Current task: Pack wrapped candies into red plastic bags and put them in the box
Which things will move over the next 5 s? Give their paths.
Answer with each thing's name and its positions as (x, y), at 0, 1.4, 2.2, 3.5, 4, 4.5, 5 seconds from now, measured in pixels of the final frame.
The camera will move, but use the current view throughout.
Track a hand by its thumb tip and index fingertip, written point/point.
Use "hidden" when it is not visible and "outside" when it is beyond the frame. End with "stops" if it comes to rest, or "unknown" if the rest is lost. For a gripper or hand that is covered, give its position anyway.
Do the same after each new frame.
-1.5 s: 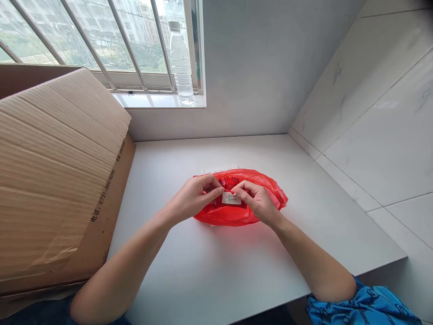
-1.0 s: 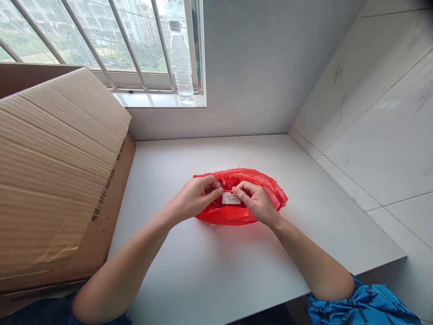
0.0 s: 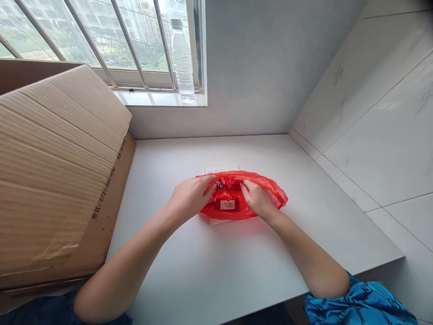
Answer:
small gold and red wrapped candy: hidden hidden (217, 201) (217, 201) (217, 201) (220, 193) (222, 189)
left hand: (213, 185)/(218, 184) (209, 189)/(220, 173) (219, 188)/(226, 178) (209, 191)/(210, 196) (195, 204)/(198, 203) (213, 192)/(219, 192) (218, 191)/(211, 200)

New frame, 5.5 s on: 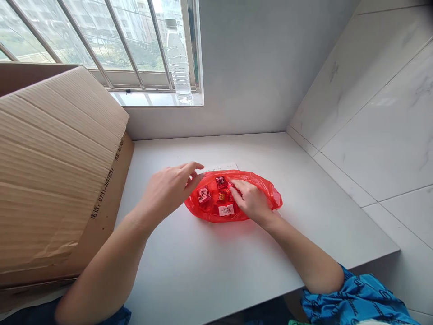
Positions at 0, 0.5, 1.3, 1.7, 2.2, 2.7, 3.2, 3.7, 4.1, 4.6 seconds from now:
red plastic bag of candies: (232, 196) (232, 198) (233, 193) (239, 168) (253, 183) (238, 176) (227, 188) (231, 200) (228, 195) (216, 195)
left hand: (200, 176)/(202, 175) (199, 192)/(197, 199) (185, 186)/(189, 186) (173, 122)/(152, 97) (248, 143)/(245, 116) (212, 140)/(214, 150) (221, 155)/(223, 169) (226, 160)/(227, 158) (227, 166)/(230, 158) (198, 143)/(196, 137)
right hand: (231, 189)/(224, 183) (265, 210)/(264, 213) (281, 149)/(281, 162) (319, 109)/(309, 99) (232, 163)/(232, 139) (263, 137)/(267, 99) (231, 156)/(224, 137) (237, 161)/(228, 150) (233, 170)/(237, 168) (241, 186)/(241, 196)

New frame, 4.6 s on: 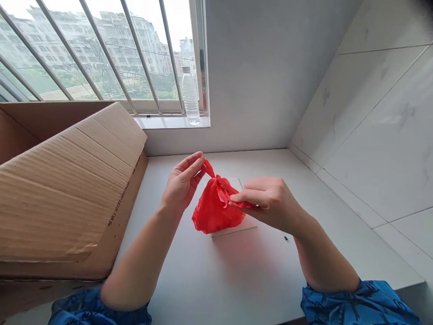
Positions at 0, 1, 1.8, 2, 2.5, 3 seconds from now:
red plastic bag of candies: (216, 207) (216, 208) (216, 218) stops
left hand: (203, 162)/(202, 156) (207, 198)/(206, 184) (214, 218)/(215, 200) stops
right hand: (237, 199)/(238, 208) (231, 214)/(227, 182) (213, 225)/(217, 197) stops

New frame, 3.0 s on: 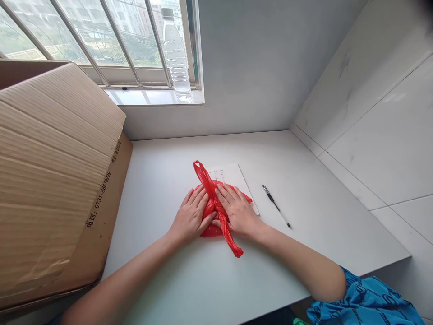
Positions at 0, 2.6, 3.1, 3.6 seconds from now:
right hand: (213, 220)/(215, 190) (255, 267)/(254, 263) unknown

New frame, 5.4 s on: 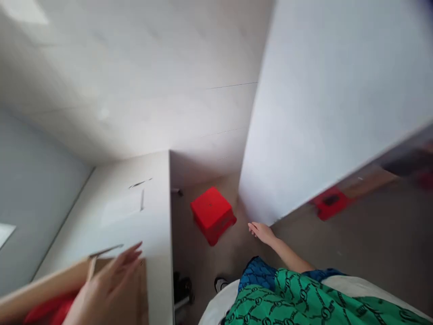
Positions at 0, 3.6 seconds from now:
left hand: (140, 264)/(143, 244) (402, 134)/(397, 136)
right hand: (249, 224)/(251, 232) (409, 133)/(403, 127)

